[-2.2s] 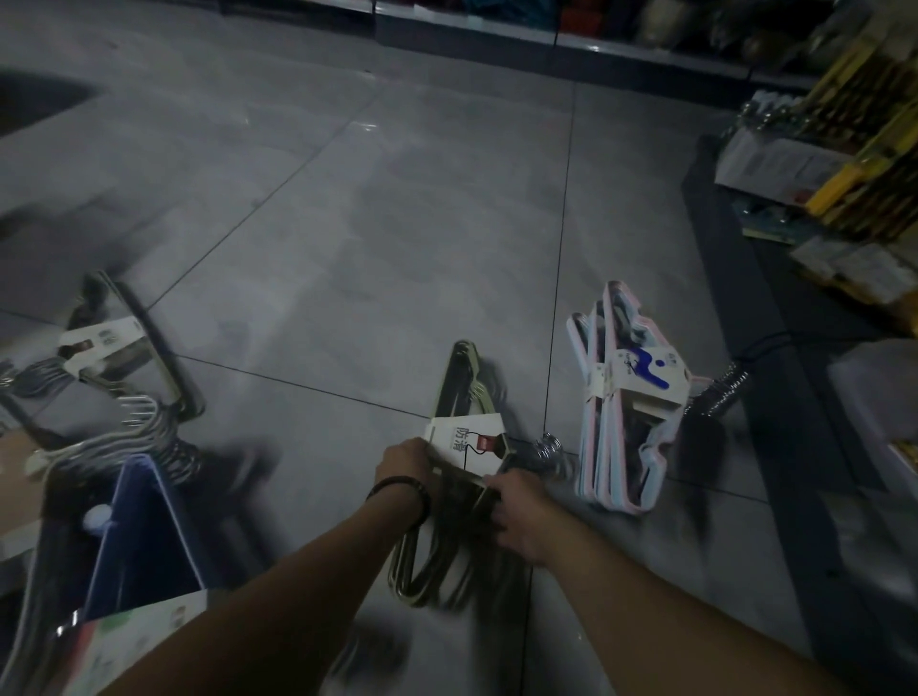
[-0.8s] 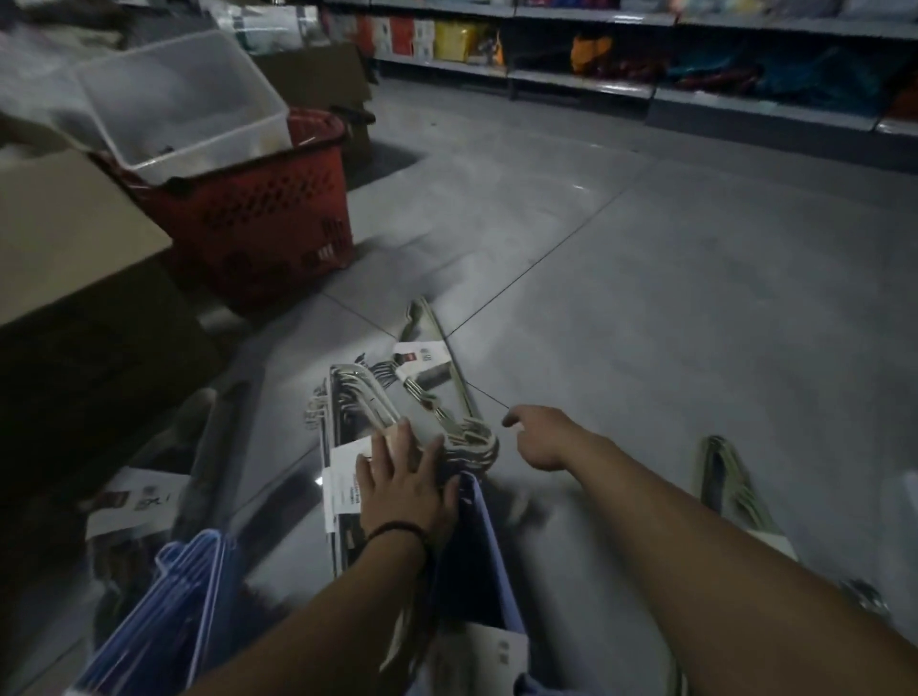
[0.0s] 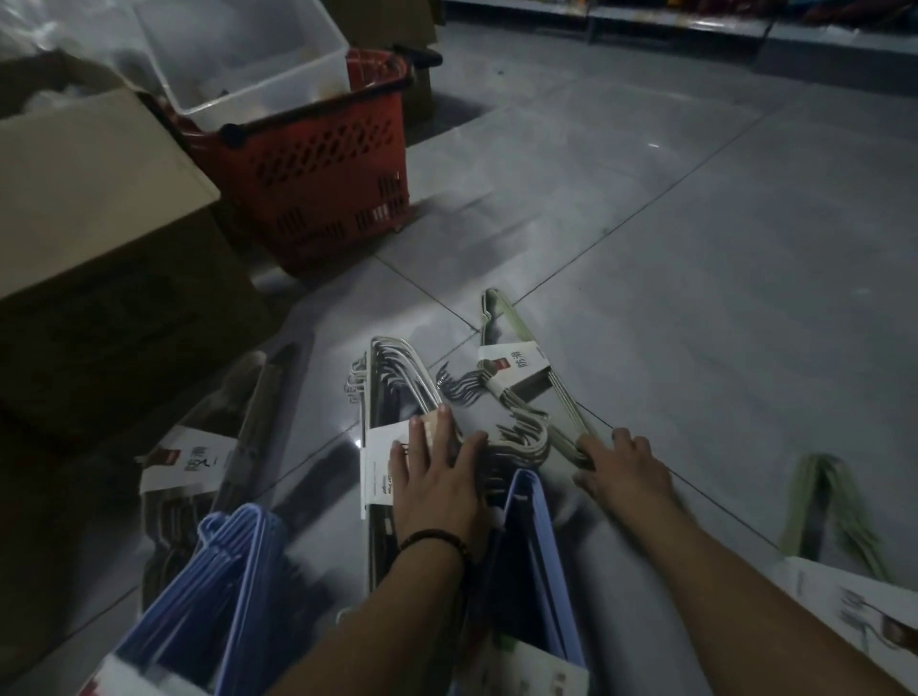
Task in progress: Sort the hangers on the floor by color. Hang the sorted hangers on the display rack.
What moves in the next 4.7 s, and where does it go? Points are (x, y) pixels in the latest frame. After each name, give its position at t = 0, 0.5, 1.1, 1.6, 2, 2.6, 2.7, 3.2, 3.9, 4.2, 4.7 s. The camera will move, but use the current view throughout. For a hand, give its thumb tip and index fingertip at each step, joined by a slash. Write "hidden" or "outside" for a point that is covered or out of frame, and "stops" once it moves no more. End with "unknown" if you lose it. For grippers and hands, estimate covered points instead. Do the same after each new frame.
green hanger pack with white label: (519, 373) (618, 401) (879, 425) (908, 515) (868, 608) (844, 616) (832, 613) (849, 611) hidden hidden hidden
left hand: (489, 493)/(483, 425) (514, 431)/(522, 410) (842, 458)/(856, 494) outside (858, 640)/(832, 606) (809, 666)/(787, 639) (792, 650)/(781, 625) (805, 645)/(794, 614) unknown
right hand: (574, 473)/(584, 450) (721, 481)/(736, 483) outside outside outside outside outside outside unknown

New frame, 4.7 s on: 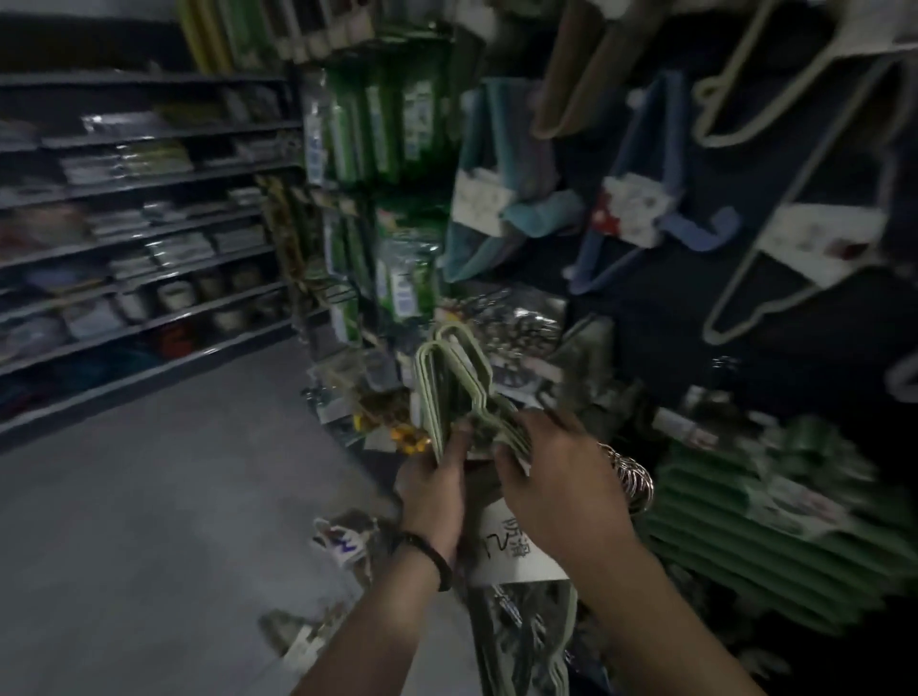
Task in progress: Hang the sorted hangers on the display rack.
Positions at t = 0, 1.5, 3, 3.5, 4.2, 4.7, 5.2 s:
green hanger pack with white label: (516, 538) outside outside outside outside outside outside
green hanger pack with white label: (445, 416) outside outside outside outside outside outside
left hand: (468, 412)/(482, 435) outside unknown

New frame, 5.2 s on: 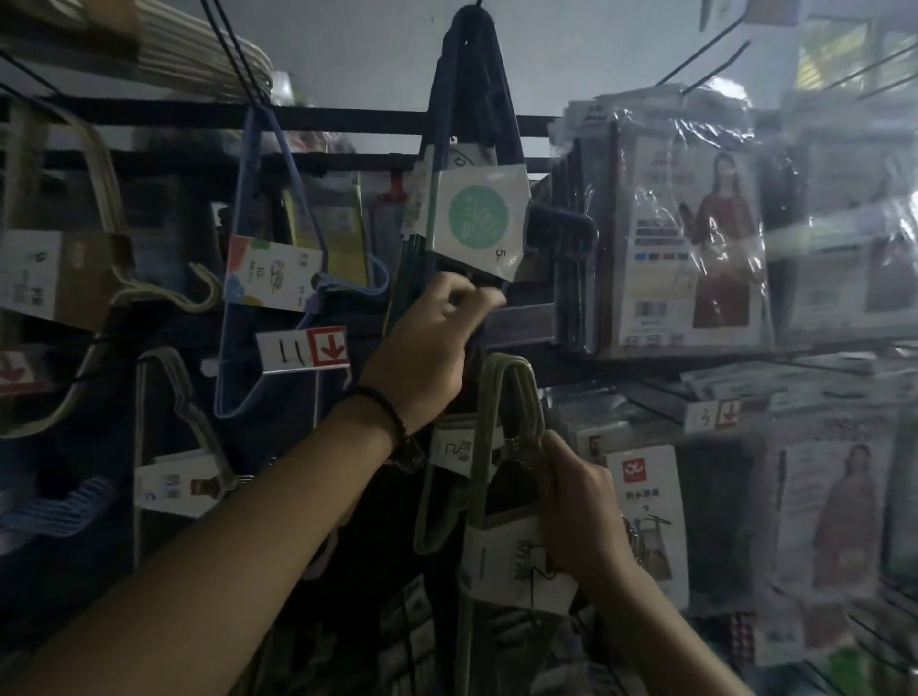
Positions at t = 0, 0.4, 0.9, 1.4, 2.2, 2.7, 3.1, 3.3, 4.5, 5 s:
green hanger pack with white label: (514, 560) (527, 546) (531, 501) (501, 467) (488, 458) stops
clear plastic price tag holder: (519, 324) (529, 313) (528, 303) (534, 309) hidden hidden hidden hidden hidden hidden
left hand: (454, 339)/(493, 300) (483, 320)/(504, 298) (498, 300)/(505, 287) (495, 313)/(503, 297) (289, 668)/(291, 663) unknown
right hand: (535, 452)/(536, 475) (541, 445)/(538, 448) (545, 415)/(547, 413) (514, 397)/(508, 393) (357, 615)/(352, 613) outside unknown

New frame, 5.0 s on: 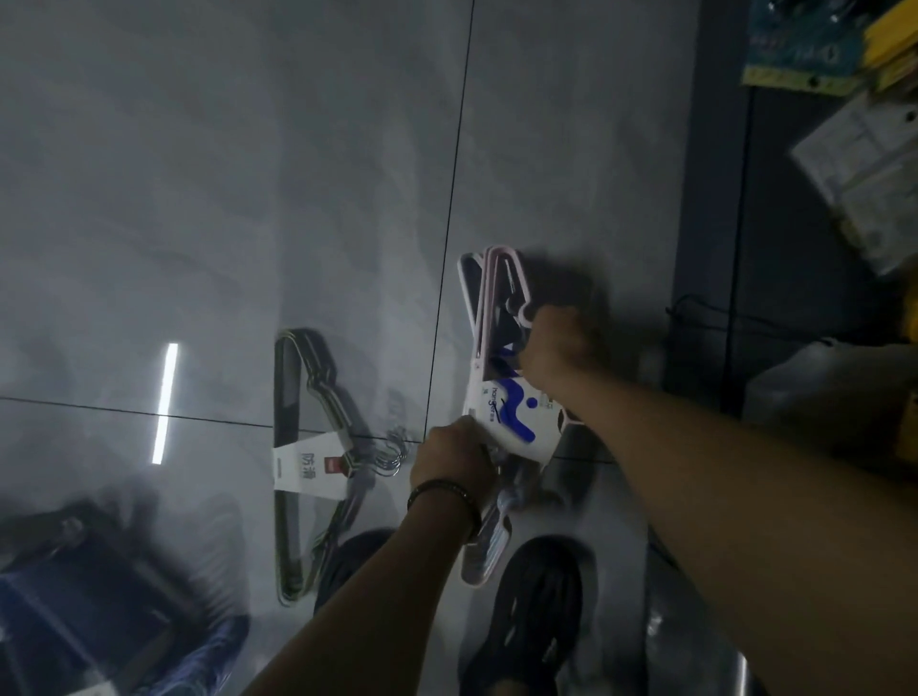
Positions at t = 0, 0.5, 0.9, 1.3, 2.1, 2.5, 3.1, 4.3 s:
pink and blue hanger pack: (512, 413) (532, 478) hidden hidden hidden hidden hidden hidden
left hand: (483, 444)/(480, 433) (419, 522)/(434, 520) unknown
right hand: (528, 350)/(535, 344) (565, 334)/(563, 302) unknown

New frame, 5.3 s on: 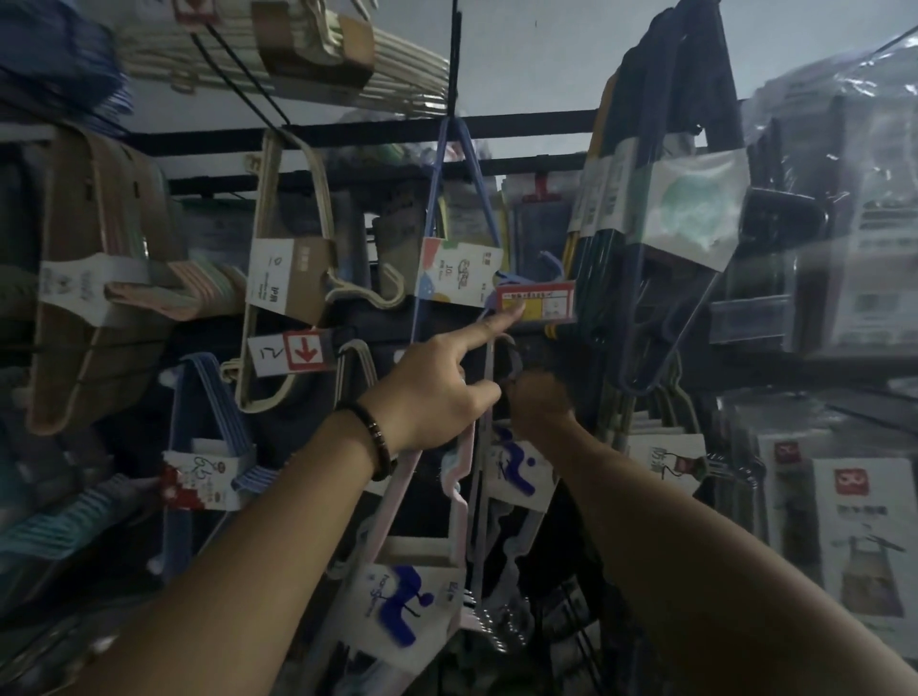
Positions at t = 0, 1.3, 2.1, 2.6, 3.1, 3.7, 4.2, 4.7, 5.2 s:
pink and blue hanger pack: (402, 606) (525, 578) (536, 503) (501, 479) (520, 469) stops
price tag with red arrow: (535, 303) (536, 302) (535, 303) (534, 304) (543, 333) stops
left hand: (488, 380)/(520, 298) (477, 332)/(525, 284) (479, 362)/(521, 285) (488, 391)/(521, 297) (402, 514)/(410, 474) outside unknown
right hand: (507, 389)/(516, 399) (532, 477)/(536, 483) (540, 414)/(543, 418) (523, 426)/(535, 404) (481, 535)/(488, 513) outside outside outside outside

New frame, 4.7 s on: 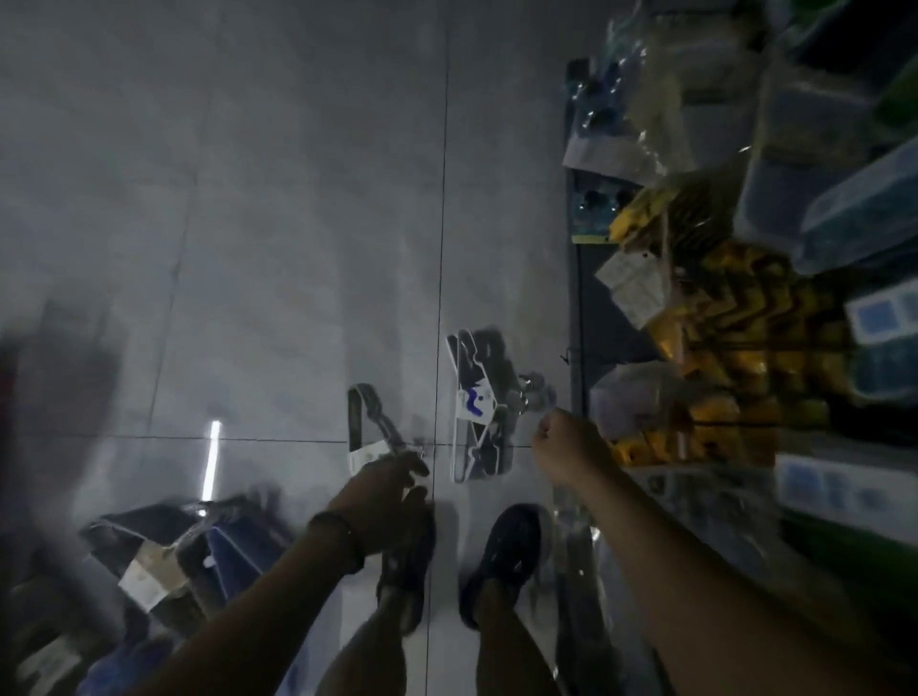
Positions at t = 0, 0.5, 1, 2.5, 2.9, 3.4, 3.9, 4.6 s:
left hand: (421, 490)/(428, 477) (461, 423)/(441, 407) (489, 421)/(473, 418) unknown
right hand: (542, 431)/(543, 433) (479, 372)/(486, 372) (483, 376)/(485, 371) unknown

